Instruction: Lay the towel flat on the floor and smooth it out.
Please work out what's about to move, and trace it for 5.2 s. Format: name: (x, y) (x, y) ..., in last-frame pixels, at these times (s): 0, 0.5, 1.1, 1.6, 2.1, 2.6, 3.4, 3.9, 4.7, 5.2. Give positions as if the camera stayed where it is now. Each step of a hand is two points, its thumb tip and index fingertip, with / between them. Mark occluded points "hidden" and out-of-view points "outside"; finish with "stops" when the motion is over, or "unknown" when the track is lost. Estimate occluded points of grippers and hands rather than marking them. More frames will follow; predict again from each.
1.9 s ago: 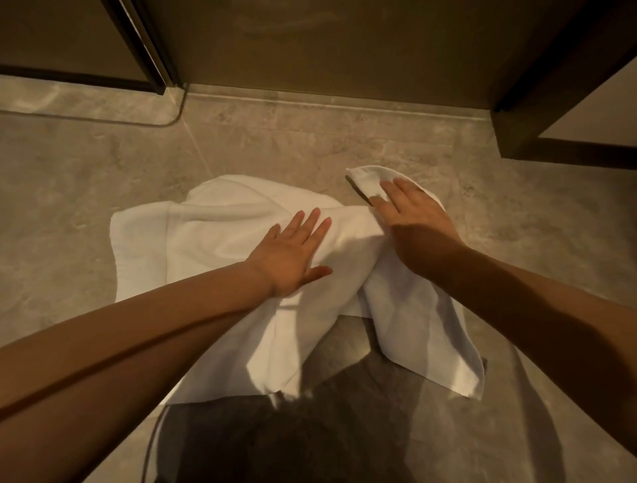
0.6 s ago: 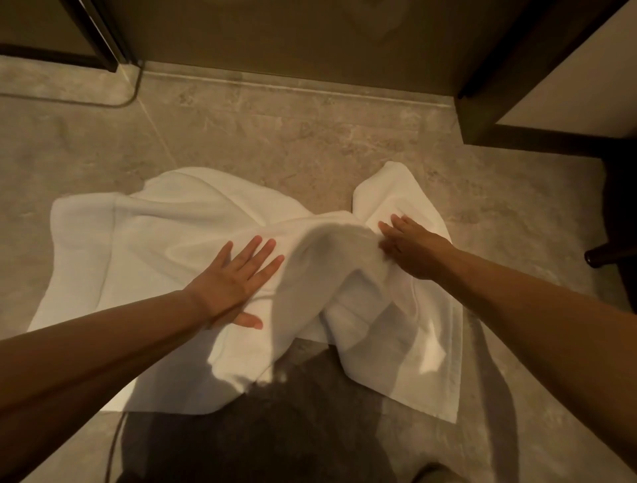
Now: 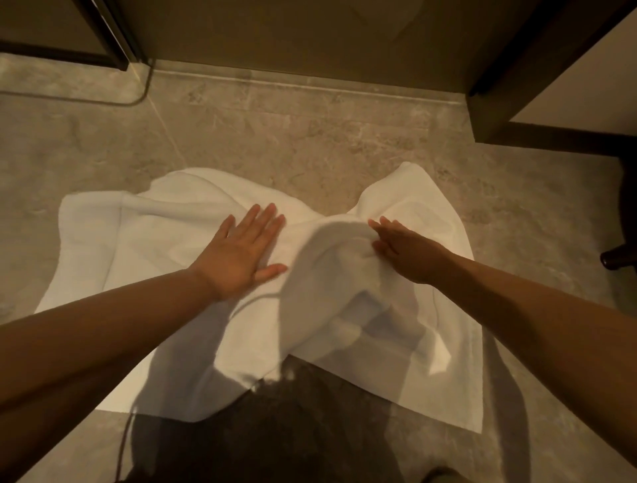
white towel: (277, 294) (278, 291) (279, 292) (272, 298) (276, 299) (276, 306) (271, 283) (265, 284) (266, 281) (280, 271)
left hand: (287, 264)/(280, 214) (267, 258)/(259, 205) (269, 287)/(274, 218) (279, 252)/(279, 204) (281, 253)/(282, 210) (278, 269)/(280, 225) (273, 233)/(281, 195) (320, 310)/(332, 259) (289, 328)/(308, 256) (299, 315)/(322, 244)
right hand: (375, 240)/(371, 219) (389, 217)/(398, 206) (366, 233)/(379, 202) (380, 223)/(373, 224) (360, 208)/(360, 193) (365, 199)/(373, 178) (371, 239)/(392, 204) (378, 293)/(414, 250) (423, 343)/(436, 263) (440, 347)/(448, 261)

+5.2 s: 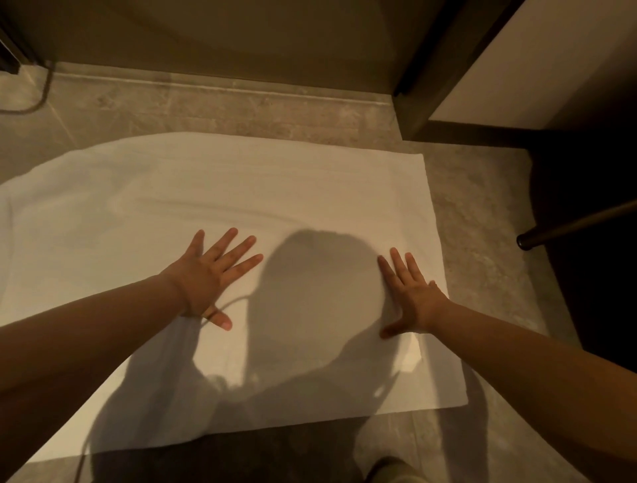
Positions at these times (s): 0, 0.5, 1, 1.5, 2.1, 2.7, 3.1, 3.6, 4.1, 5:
white towel: (211, 282) (229, 266) (235, 266) (241, 268) (215, 272) (197, 271) (201, 272) (202, 274) (208, 277) (224, 278)
left hand: (235, 326)/(255, 250) (256, 309)/(275, 237) (256, 273)/(264, 224) (135, 239)/(126, 189) (75, 246)/(62, 200) (50, 233)/(17, 181) (48, 207)/(47, 212) (49, 224)/(58, 210) (72, 232)/(87, 225) (95, 243)/(79, 219)
right hand: (379, 340)/(382, 256) (396, 319)/(395, 237) (349, 282)/(372, 222) (180, 263)/(188, 199) (111, 235)/(120, 180) (108, 209)/(92, 175) (123, 227)/(109, 192) (120, 239)/(115, 200) (129, 245)/(126, 205) (122, 242)/(108, 201)

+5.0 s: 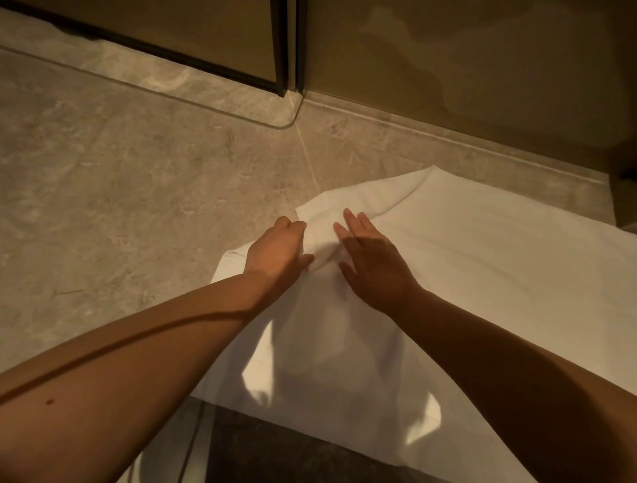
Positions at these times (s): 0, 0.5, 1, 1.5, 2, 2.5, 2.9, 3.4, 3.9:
white towel: (423, 329) (425, 331) (426, 331) (416, 320) (414, 313) (417, 312) (417, 311) (415, 312) (424, 319)
left hand: (313, 255)/(304, 229) (319, 241)/(310, 214) (317, 245)/(322, 218) (294, 198)/(311, 187) (318, 202)/(308, 153) (328, 220)/(321, 184) (318, 233)/(328, 201) (311, 254)/(296, 199) (320, 272)/(313, 225)
right hand: (340, 262)/(338, 222) (344, 274)/(342, 239) (343, 274)/(341, 237) (344, 272)/(354, 226) (342, 274)/(353, 231) (342, 273)/(353, 231) (341, 277)/(352, 233) (337, 288)/(346, 240) (362, 295)/(383, 242)

